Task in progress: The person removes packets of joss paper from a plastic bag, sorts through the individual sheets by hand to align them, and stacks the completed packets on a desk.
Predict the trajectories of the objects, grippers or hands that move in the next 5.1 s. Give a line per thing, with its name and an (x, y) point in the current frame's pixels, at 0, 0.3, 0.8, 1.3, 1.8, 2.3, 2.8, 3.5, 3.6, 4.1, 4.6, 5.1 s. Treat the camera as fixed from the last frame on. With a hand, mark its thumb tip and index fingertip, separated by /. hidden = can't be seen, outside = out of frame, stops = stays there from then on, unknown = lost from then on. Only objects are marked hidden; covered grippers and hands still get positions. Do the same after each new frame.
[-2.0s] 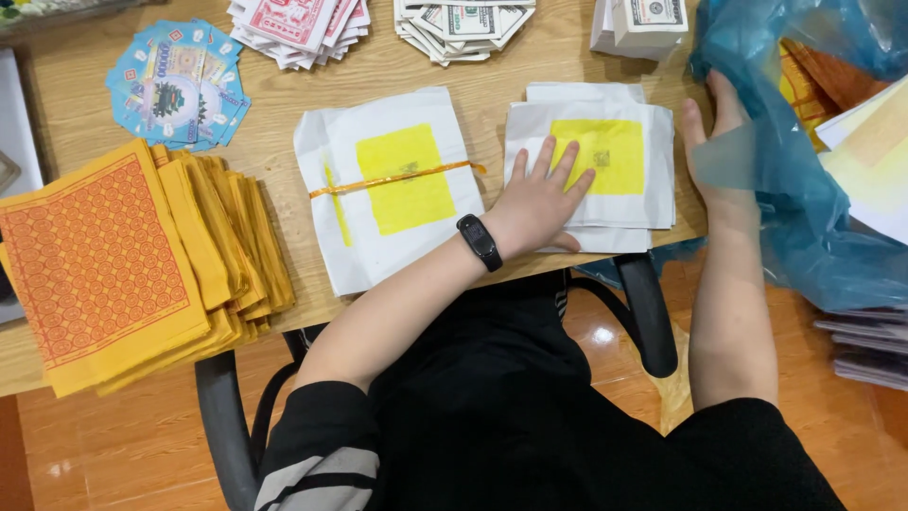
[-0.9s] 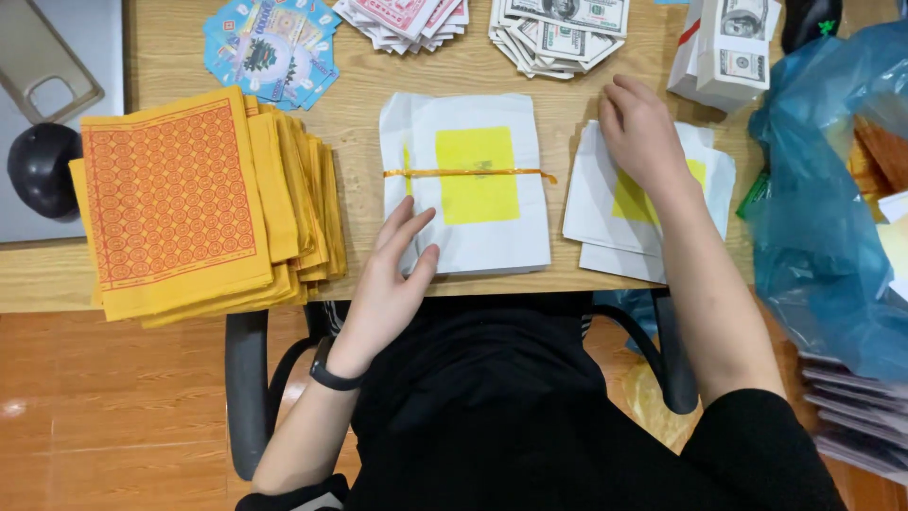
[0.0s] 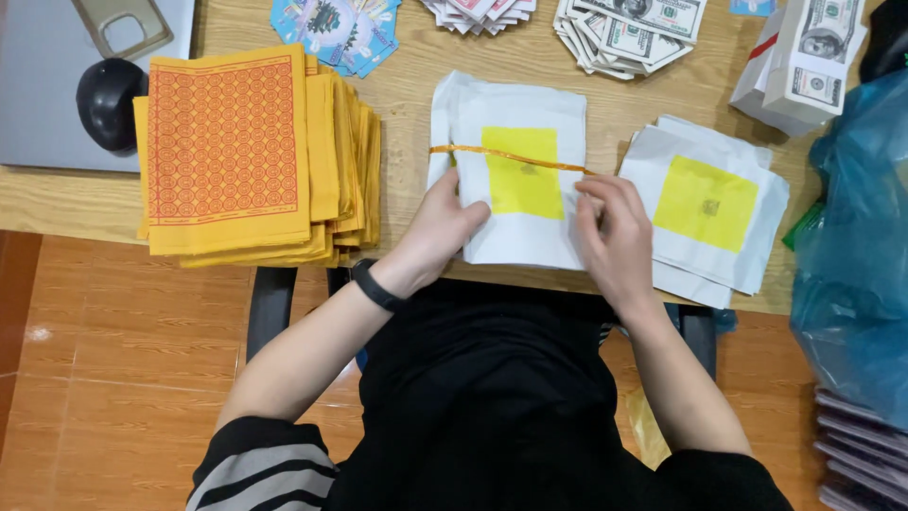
white joss paper packet with yellow square: (522, 175) (513, 256) (566, 233) (570, 226) (565, 225) (563, 226) (558, 225) (554, 225) (554, 225) (555, 224) (554, 220) (549, 218)
left hand: (493, 206)/(487, 169) (472, 279)/(481, 236) (508, 272)/(515, 212) (560, 265)/(551, 189) (558, 269)/(551, 191) (553, 264)/(550, 193) (553, 265)/(548, 192) (544, 252)/(550, 190) (544, 251)/(551, 190) (536, 247)/(551, 189) (544, 246)/(554, 189) (532, 243)/(554, 187)
right hand: (583, 197)/(576, 185) (588, 256)/(563, 277) (621, 237)/(613, 225) (586, 228)/(573, 206) (589, 230)/(575, 208) (588, 238)/(569, 206) (582, 238)/(570, 209) (570, 225)/(572, 205) (572, 222)/(570, 205) (577, 221)/(577, 200) (563, 230)/(585, 199) (566, 222)/(587, 205)

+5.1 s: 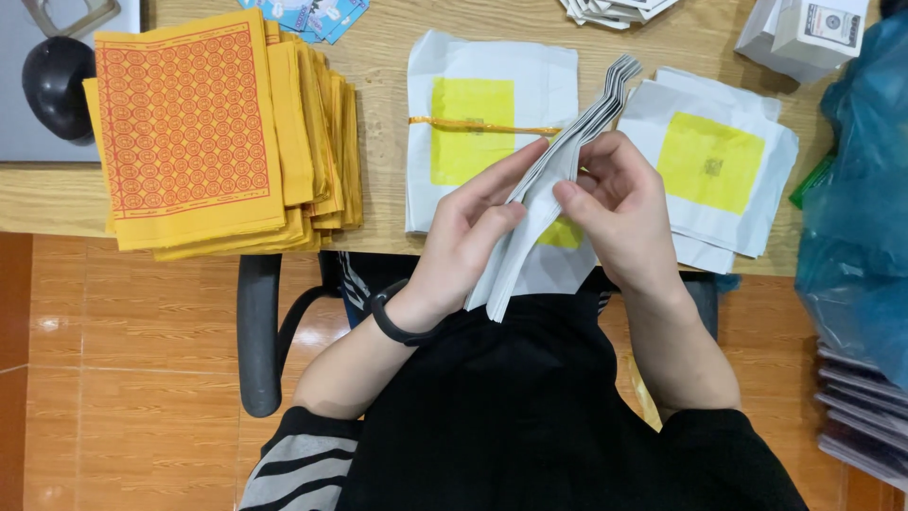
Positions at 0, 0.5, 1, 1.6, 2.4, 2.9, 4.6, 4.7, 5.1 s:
white joss paper packet with yellow square: (539, 182) (536, 174) (514, 170) (499, 181) (754, 187) (718, 173) (733, 175) stops
left hand: (520, 210)/(542, 147) (524, 200)/(533, 136) (451, 166)/(467, 140) (442, 171)/(457, 148) (680, 126)/(669, 138) (646, 82)/(660, 77) (520, 299)/(552, 289) (497, 280)/(530, 270) (480, 206)/(462, 152)
right hand: (558, 185)/(580, 166) (531, 208)/(544, 178) (792, 146)/(794, 134) (776, 156)/(787, 151) (810, 187)/(806, 174) (790, 186)/(777, 203) unknown

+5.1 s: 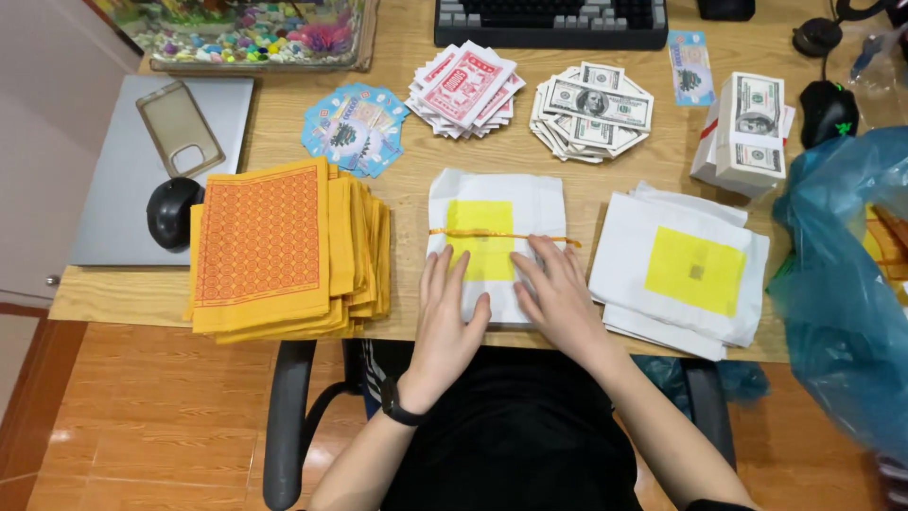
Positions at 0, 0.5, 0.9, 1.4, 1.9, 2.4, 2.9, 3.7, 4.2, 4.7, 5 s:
white joss paper packet with yellow square: (492, 243) (492, 243) (492, 243) (490, 245) (498, 294) (511, 265) (565, 210) (557, 238) (550, 241) stops
left hand: (483, 298)/(468, 256) (465, 299)/(438, 264) (491, 327)/(472, 268) (485, 307)/(480, 281) (487, 353)/(490, 351) (479, 291)/(468, 245) (556, 279)/(543, 218) (552, 280)/(534, 215) (554, 285)/(534, 214) (552, 282)/(533, 214) (547, 277)/(531, 213)
right hand: (518, 285)/(513, 255) (530, 291)/(532, 258) (548, 299)/(541, 274) (567, 267)/(536, 247) (534, 301)/(529, 277) (546, 278)/(546, 238) (545, 263)/(560, 236) (569, 255)/(563, 232) (563, 256)/(557, 235) stops

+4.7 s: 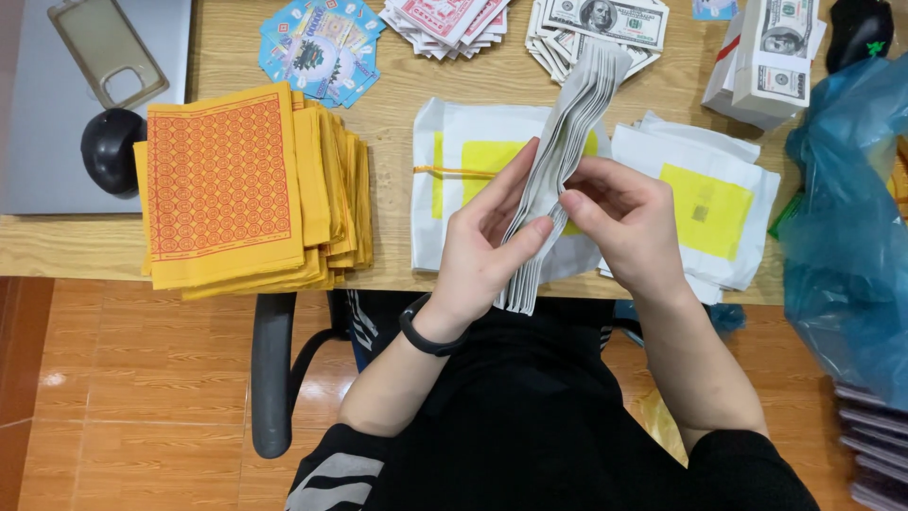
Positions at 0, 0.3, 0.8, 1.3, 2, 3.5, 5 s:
white joss paper packet with yellow square: (550, 177) (549, 177) (547, 176) (533, 178) (523, 191) (693, 207) (695, 211)
white joss paper packet with yellow square: hidden hidden hidden (658, 161) (691, 195) hidden hidden
left hand: (558, 225)/(538, 145) (553, 220)/(536, 144) (543, 212)/(532, 143) (492, 189)/(491, 152) (478, 188)/(485, 159) (680, 194)/(706, 155) (438, 234)/(444, 211)
right hand: (564, 196)/(559, 170) (564, 196)/(559, 170) (557, 194)/(561, 155) (681, 187)/(703, 144) (736, 216)/(743, 183) (701, 192)/(719, 153) (502, 246)/(504, 202)

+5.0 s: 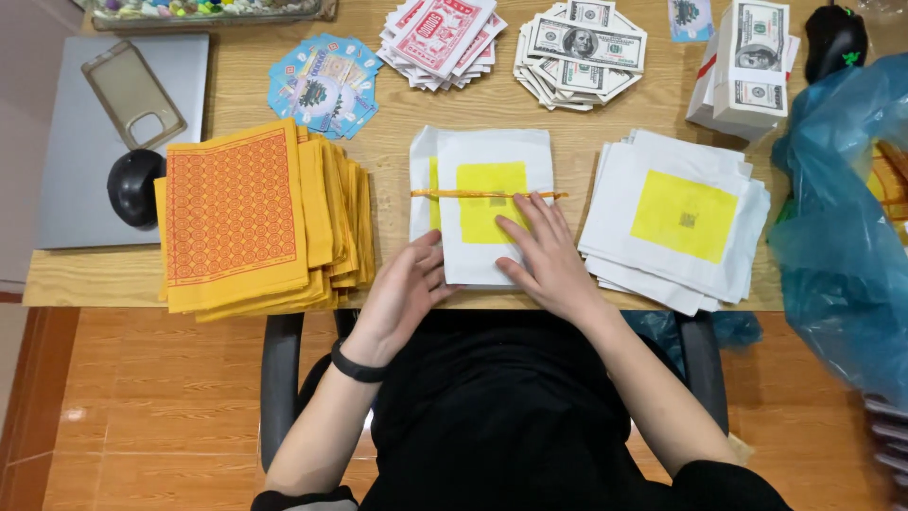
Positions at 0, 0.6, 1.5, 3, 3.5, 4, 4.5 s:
white joss paper packet with yellow square: (494, 203) (476, 240) (541, 253) (520, 240) (514, 237) (527, 236) (491, 253)
white joss paper packet with yellow square: hidden hidden hidden hidden hidden (612, 220) (671, 210)
left hand: (432, 251)/(439, 230) (458, 239)/(456, 226) (509, 245)/(519, 199) (498, 212)/(521, 180) (524, 226)/(527, 178) (494, 236)/(502, 228) (455, 239)/(466, 215)
right hand: (496, 261)/(496, 219) (494, 312)/(475, 279) (554, 256)/(554, 239) (541, 232)/(535, 207) (529, 232)/(533, 215) (647, 226)/(657, 180) (731, 227)/(750, 188)

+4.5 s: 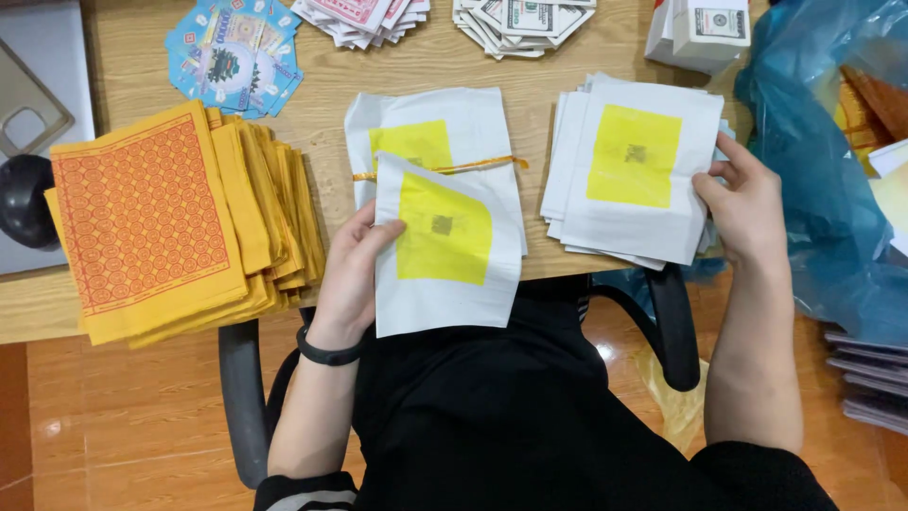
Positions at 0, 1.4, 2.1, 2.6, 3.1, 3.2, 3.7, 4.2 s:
white joss paper packet with yellow square: (445, 236) (657, 158) (641, 162) (645, 172) stops
white joss paper packet with yellow square: (423, 148) (423, 148) (423, 148) (423, 148) (423, 148) (423, 148) (423, 148) (421, 177)
left hand: (403, 225)/(413, 196) (581, 112)/(561, 88) (634, 159)/(625, 109) (464, 250)/(456, 209) (407, 254)/(376, 214) (419, 257)/(387, 216) (455, 271)/(428, 221) (430, 251)/(426, 228)
right hand: (696, 173)/(714, 129) (738, 147)/(762, 127) (649, 158)/(670, 116) (510, 237)/(498, 196) (458, 274)/(446, 217) (459, 272)/(447, 216) (486, 245)/(486, 196) (515, 223)/(487, 207)

